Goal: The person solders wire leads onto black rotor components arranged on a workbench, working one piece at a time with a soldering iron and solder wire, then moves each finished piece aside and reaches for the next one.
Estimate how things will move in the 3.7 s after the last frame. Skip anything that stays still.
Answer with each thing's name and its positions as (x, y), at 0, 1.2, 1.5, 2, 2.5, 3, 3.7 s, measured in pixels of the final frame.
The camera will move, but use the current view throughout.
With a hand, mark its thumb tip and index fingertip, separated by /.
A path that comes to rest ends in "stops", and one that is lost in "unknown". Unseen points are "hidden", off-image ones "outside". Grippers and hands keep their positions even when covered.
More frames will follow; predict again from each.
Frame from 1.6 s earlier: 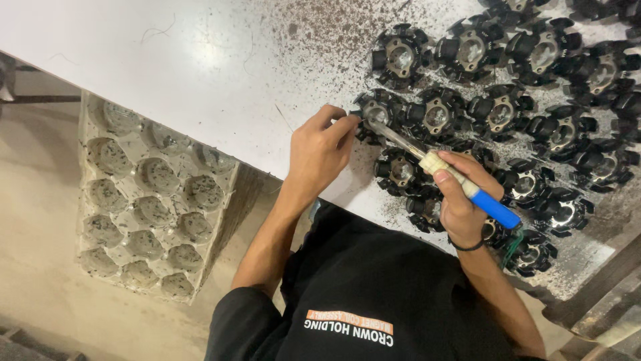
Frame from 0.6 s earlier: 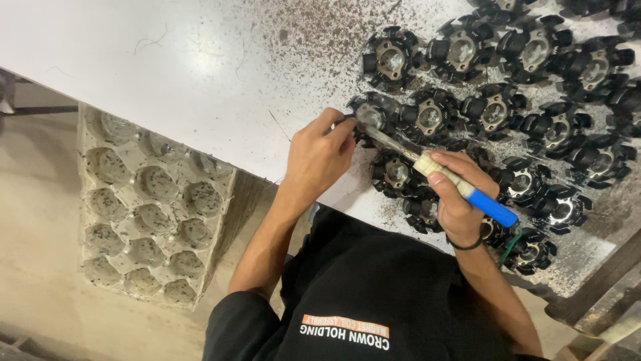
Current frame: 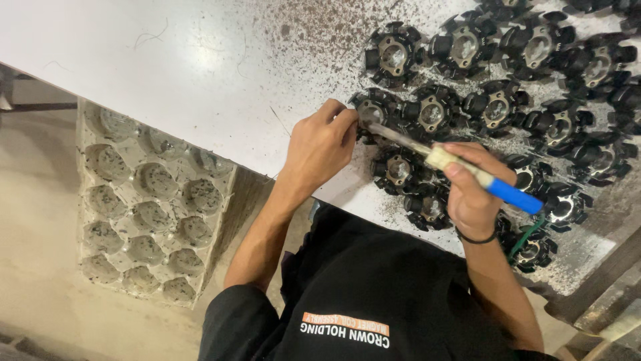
soldering iron with blue and cream handle: (456, 165) (471, 113) (514, 130) (441, 199) (429, 198) (485, 202) outside
thin strand of solder wire: hidden (287, 160) (280, 166) (268, 175) (274, 172) hidden hidden
left hand: (353, 123)/(356, 116) (376, 69)/(379, 61) (345, 94)/(349, 86) (337, 138)/(349, 126) (351, 140)/(360, 129) (303, 124)/(311, 117) (303, 68)/(292, 71)
right hand: (458, 166)/(459, 147) (447, 102)/(461, 90) (486, 123)/(493, 107) (430, 195)/(444, 180) (409, 189)/(425, 174) (464, 194)/(482, 177) outside

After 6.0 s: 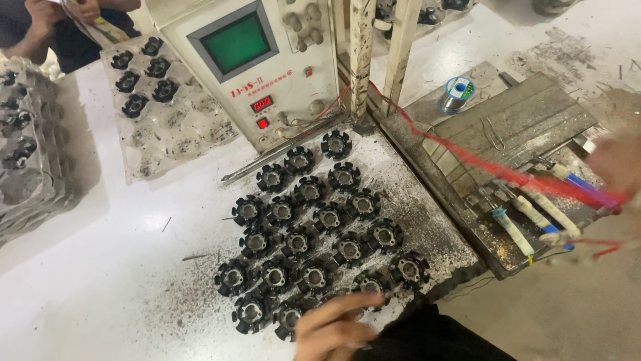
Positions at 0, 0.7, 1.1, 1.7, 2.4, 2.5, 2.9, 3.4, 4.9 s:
taped test probes with red leads: hidden (503, 273) (543, 300) (521, 241) (444, 277) (444, 277) (446, 265) (419, 236) (370, 165)
left hand: (351, 322)/(360, 330) (367, 290)/(370, 295) (421, 331)/(440, 325) (212, 334)/(219, 316) (181, 349)/(183, 347) (183, 346)/(184, 344) (185, 349)/(187, 346) stops

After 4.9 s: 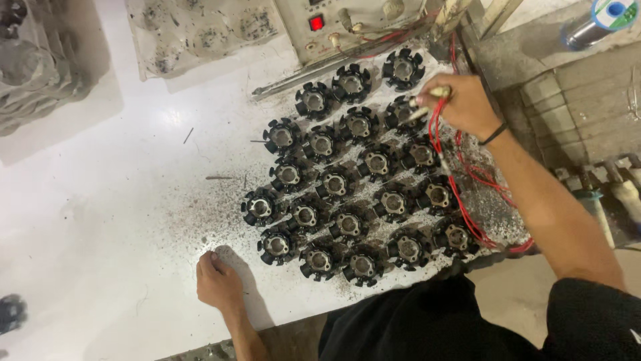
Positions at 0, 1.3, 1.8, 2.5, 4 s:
taped test probes with red leads: (432, 97) (368, 62) (378, 104) (399, 146) (437, 249)
right hand: (420, 97)/(423, 93) (350, 66)/(354, 58) (365, 111)/(369, 104) (385, 151)/(388, 143) (422, 251)/(427, 244)

